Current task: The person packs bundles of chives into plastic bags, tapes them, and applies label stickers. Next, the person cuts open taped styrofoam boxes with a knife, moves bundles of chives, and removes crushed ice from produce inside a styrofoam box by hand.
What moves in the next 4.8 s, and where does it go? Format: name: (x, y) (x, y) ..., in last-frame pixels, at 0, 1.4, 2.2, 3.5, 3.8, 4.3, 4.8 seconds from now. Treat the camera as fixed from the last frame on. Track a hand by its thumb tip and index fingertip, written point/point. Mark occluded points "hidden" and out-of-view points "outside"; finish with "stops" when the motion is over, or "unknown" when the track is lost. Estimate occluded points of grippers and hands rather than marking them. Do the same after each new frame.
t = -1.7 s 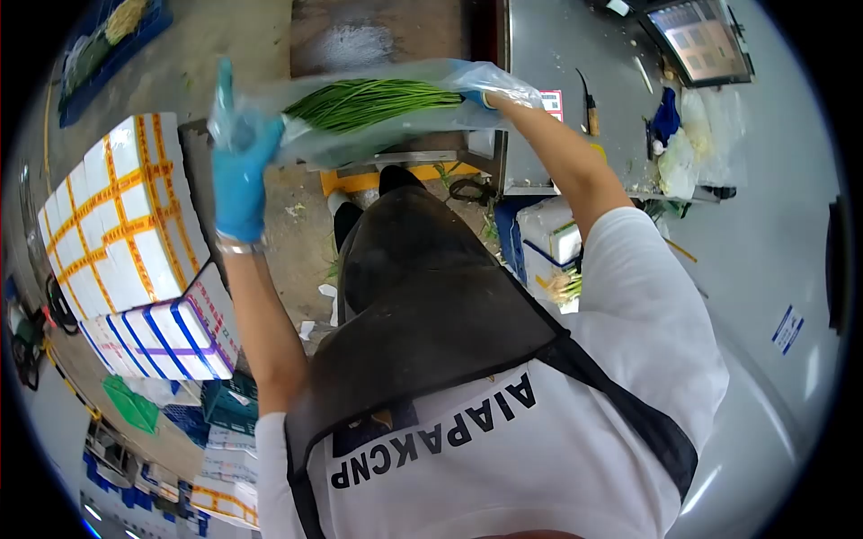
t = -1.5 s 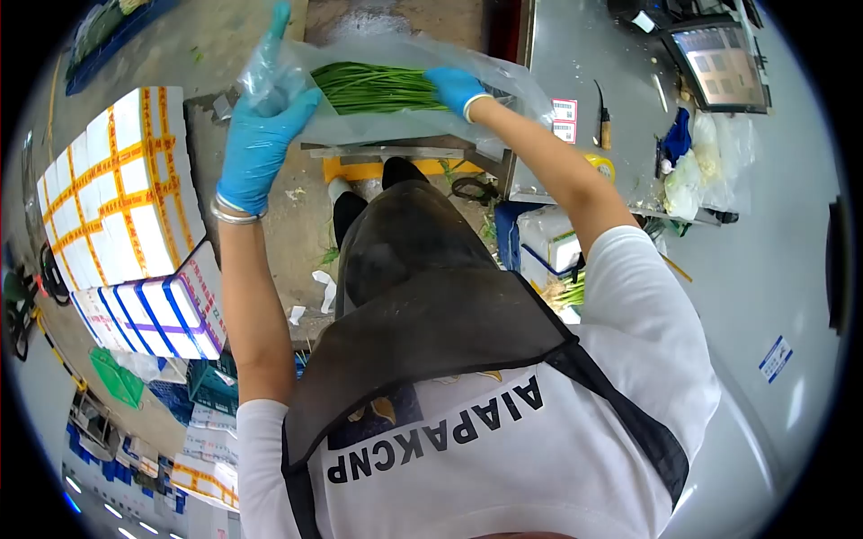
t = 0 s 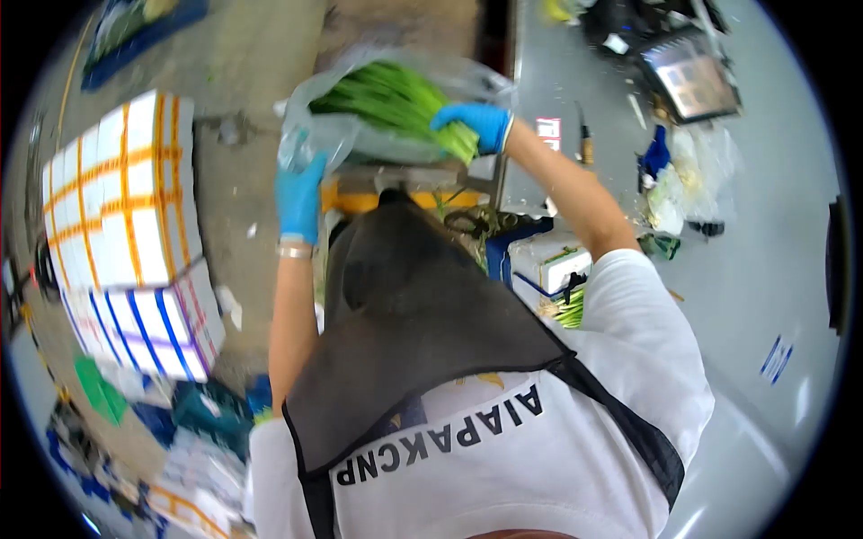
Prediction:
clear plastic bag of chives: (384, 115) (441, 112) (441, 112) (364, 113) (352, 120) stops
large bunch of chives: (402, 105) (632, 179) (640, 177) (630, 165) stops
handful of chives: hidden hidden (651, 207) (368, 29) (365, 103) hidden hidden
left hand: (322, 155)/(303, 129) (620, 210)/(615, 214) (640, 214)/(636, 210) (275, 66)/(269, 54) (272, 93)/(274, 79) (266, 89)/(212, 95) (331, 75)/(264, 54)
right hand: (434, 122)/(432, 128) (622, 207)/(607, 200) (640, 214)/(631, 213) (421, 82)/(420, 75) (427, 125)/(421, 117) (500, 151)/(506, 120) (577, 136)/(596, 130)

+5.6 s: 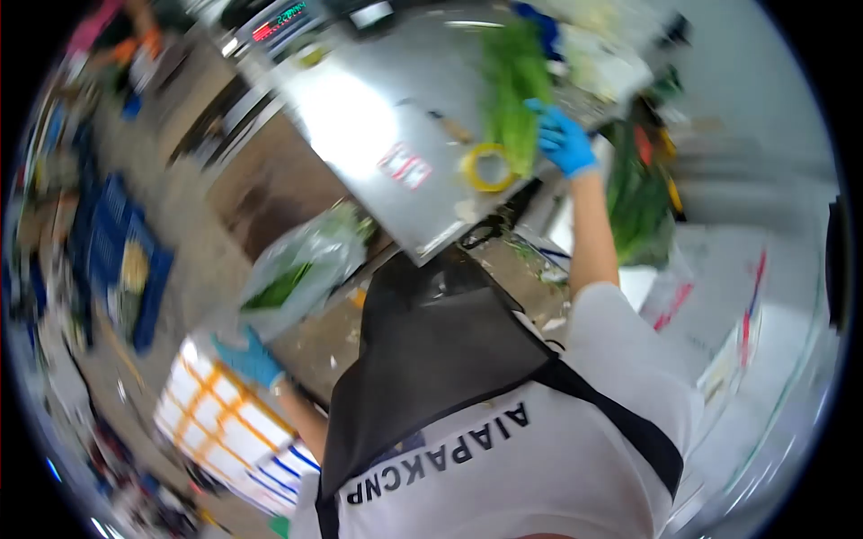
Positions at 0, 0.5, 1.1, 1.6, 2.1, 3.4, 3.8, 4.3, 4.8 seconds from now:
clear plastic bag of chives: (297, 274) (273, 287) (229, 306) (290, 284) (236, 351) (275, 283) (291, 271) (294, 265) (296, 262)
left hand: (245, 324)/(214, 332) (199, 339)/(197, 333) (191, 376)/(176, 397) (239, 361)/(236, 361) (224, 379)/(196, 344) (253, 309)/(244, 300) (286, 297)/(274, 286) (276, 311)/(272, 299) (217, 328)/(222, 330)
right hand: (552, 109)/(530, 104) (284, 277)/(283, 275) (266, 288)/(248, 265) (342, 223)/(344, 216) (242, 321)/(219, 309) (273, 284)/(277, 261) (304, 306)/(305, 299) (325, 264)/(325, 260) (496, 135)/(510, 138)

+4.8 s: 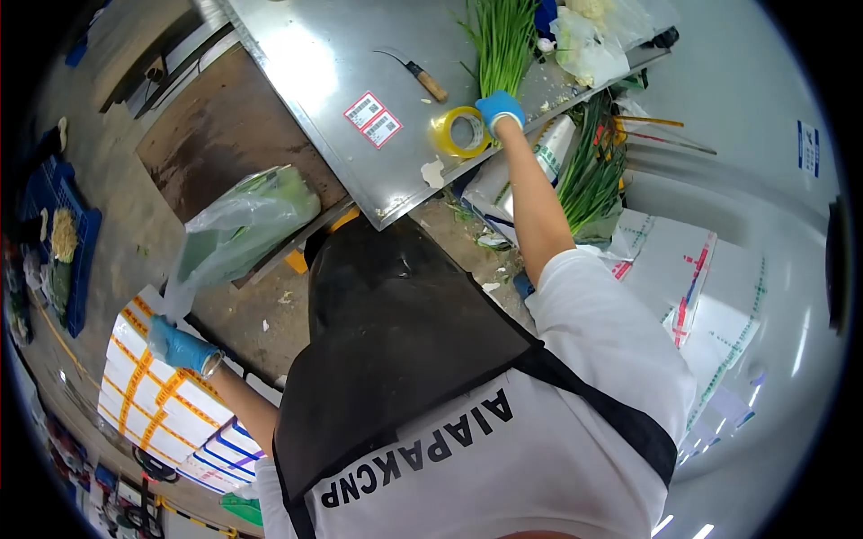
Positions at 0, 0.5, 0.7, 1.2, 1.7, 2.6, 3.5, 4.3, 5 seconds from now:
clear plastic bag of chives: (243, 226) (237, 233) (238, 238) (229, 252) (220, 246) (245, 231) (249, 235) (238, 229) (238, 229)
few chive stalks: hidden hidden (514, 50) (287, 44) (216, 249) hidden hidden hidden hidden
red-bordered label sticker: (364, 110) (364, 110) (364, 110) (364, 110) (364, 110) (364, 110) (364, 110) (358, 121) (387, 132)
label sticker on backing paper: (382, 128) (382, 128) (382, 128) (382, 128) (382, 128) (382, 128) (382, 128) (370, 144) (398, 157)
left hand: (156, 314)/(160, 315) (156, 367)/(153, 360) (164, 371)/(164, 360) (138, 359)/(123, 338) (135, 349)/(115, 333) (193, 312)/(175, 279) (231, 308)/(224, 290) (374, 148)/(360, 148) (397, 157)/(389, 148)
right hand: (476, 101)/(488, 106) (483, 100)/(502, 104) (513, 93)/(520, 95) (310, 107)/(268, 117) (264, 232)/(262, 222) (201, 325)/(202, 307) (227, 216)/(229, 210) (369, 112)/(369, 95) (396, 123)/(398, 124)

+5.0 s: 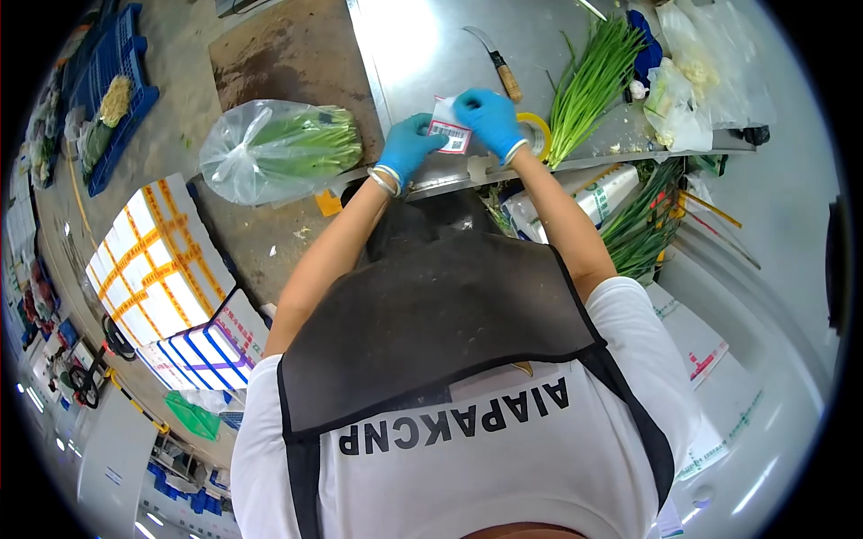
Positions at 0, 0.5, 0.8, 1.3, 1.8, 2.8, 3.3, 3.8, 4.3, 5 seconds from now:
clear plastic bag of chives: (280, 151) (280, 151) (291, 165) (289, 170) (264, 172) (108, 140) (44, 207) hidden hidden hidden
red-bordered label sticker: (446, 109) (480, 25) (288, 64) (272, 137) hidden hidden hidden hidden hidden hidden
label sticker on backing paper: (449, 137) (457, 103) (457, 103) (457, 103) (457, 103) hidden hidden hidden hidden hidden
left hand: (446, 137)/(442, 125) (374, 107)/(349, 66) (264, 212)/(262, 191) (266, 216)/(263, 200) (215, 214)/(221, 202) (184, 344)/(190, 344) (163, 294)/(175, 293) (236, 274)/(246, 267) (270, 322)/(273, 314) (312, 406)/(313, 399)
right hand: (457, 103)/(460, 105) (492, 29)/(496, 28) (294, 62)/(300, 58) (274, 150)/(265, 125) (240, 205)/(233, 179) (64, 174)/(64, 169) (53, 234)/(55, 231) (197, 350)/(204, 347) (211, 347)/(209, 341) (275, 431)/(275, 426)

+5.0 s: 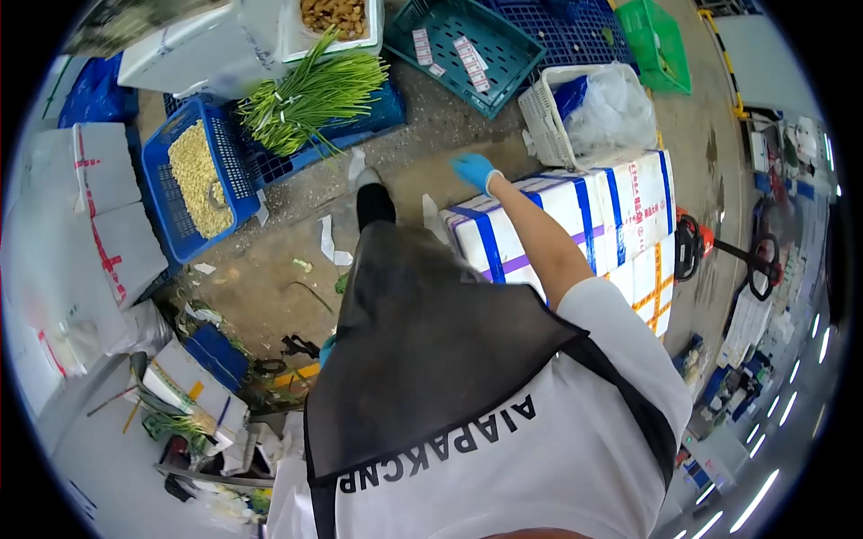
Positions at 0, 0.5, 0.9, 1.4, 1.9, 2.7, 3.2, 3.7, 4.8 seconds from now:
strip of four labels: (422, 47) (422, 47) (422, 47) (422, 47) (422, 47) (426, 39) outside (339, 59) (275, 465)
left hand: (335, 331)/(336, 326) (283, 172)/(286, 173) (352, 208)/(353, 214) (371, 206)/(371, 216) (375, 175)/(376, 182) (375, 211)/(376, 220) (376, 132)/(376, 141) (355, 116)/(350, 119) (281, 466)/(280, 461)
right hand: (454, 167)/(454, 168) (477, 105)/(476, 112) (478, 64)/(479, 68) (461, 49)/(471, 48) (473, 37)/(484, 35) (425, 45)/(427, 46) (442, 2)/(437, 5) (360, 64)/(353, 71) (237, 404)/(244, 401)

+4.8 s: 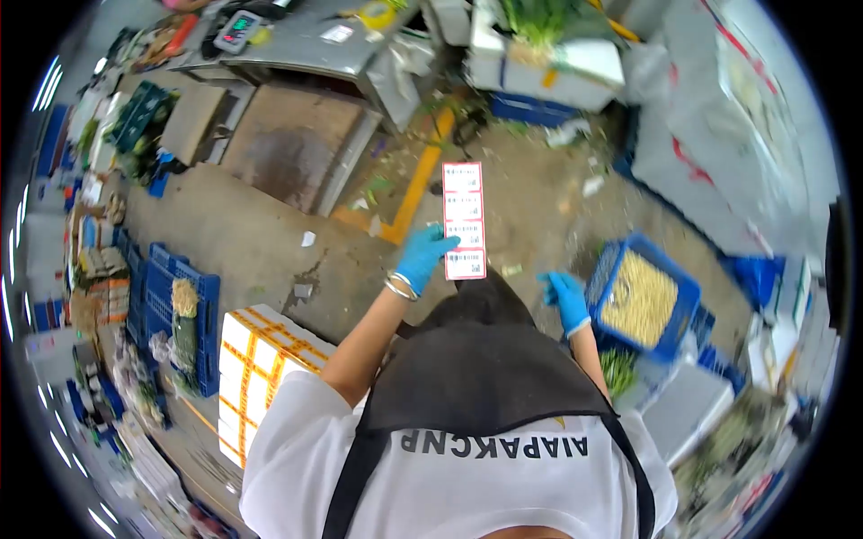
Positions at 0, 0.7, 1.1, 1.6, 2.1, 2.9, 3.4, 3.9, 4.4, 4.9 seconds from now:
strip of four labels: (464, 221) (307, 60) (285, 44) stops
left hand: (457, 238)/(460, 235) (307, 68)/(309, 65) (279, 49)/(280, 55) outside outside stops
right hand: (553, 275)/(544, 278) (477, 74)/(474, 81) (461, 36)/(459, 43) (453, 11)/(451, 16) outside/(445, 2) outside/(453, 2) stops

